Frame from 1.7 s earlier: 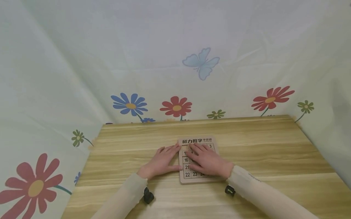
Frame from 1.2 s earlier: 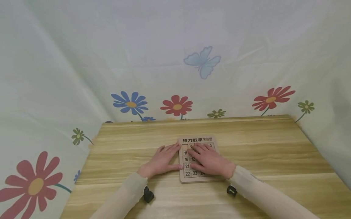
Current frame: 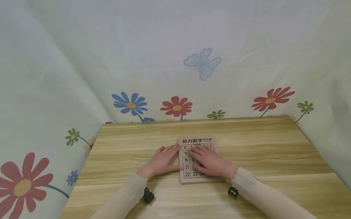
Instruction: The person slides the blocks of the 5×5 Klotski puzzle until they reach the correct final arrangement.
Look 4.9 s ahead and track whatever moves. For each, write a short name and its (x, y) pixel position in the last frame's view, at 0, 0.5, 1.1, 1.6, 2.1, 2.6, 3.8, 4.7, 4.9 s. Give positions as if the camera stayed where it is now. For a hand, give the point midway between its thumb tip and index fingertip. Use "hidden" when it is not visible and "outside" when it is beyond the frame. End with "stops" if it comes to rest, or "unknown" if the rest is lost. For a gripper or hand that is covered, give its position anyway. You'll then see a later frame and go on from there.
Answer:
right hand: (187, 157) (196, 156) (204, 153) (203, 158) (206, 153) (211, 163) (210, 164) (210, 175) (210, 178)

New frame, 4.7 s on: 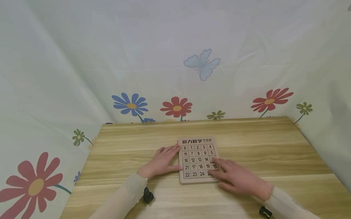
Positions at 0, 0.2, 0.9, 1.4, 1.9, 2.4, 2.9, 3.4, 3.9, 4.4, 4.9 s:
number 24 tile: (202, 174) (202, 174) (202, 174) (202, 174) (202, 174) (209, 174) hidden hidden hidden hidden hidden
number 22 tile: (188, 175) (188, 175) (188, 175) (188, 175) (188, 175) (188, 175) (188, 175) (188, 175) (195, 174) stops
number 21 tile: (186, 167) (186, 167) (186, 167) (186, 167) (186, 167) (186, 167) (186, 167) (186, 167) (186, 167) (187, 169) (187, 174)
right hand: (209, 175) (210, 177) (209, 172) (212, 176) (201, 180) (205, 179) (195, 180) (190, 181) (190, 180) (185, 174) (185, 167)

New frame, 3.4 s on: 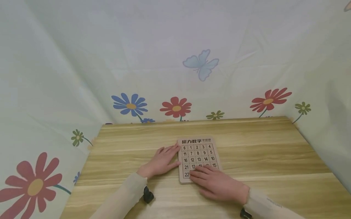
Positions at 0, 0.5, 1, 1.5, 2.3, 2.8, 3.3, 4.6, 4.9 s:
number 22 tile: (187, 175) (194, 174) stops
right hand: (189, 181) (190, 179) (184, 173) (184, 167) (183, 160) (183, 164) (180, 158) (202, 153) (199, 152)

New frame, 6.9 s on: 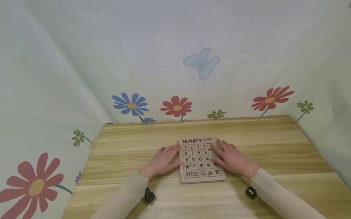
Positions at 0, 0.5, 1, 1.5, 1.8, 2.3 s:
right hand: (208, 151) (209, 159) (209, 161) (210, 162) (210, 163) (213, 172)

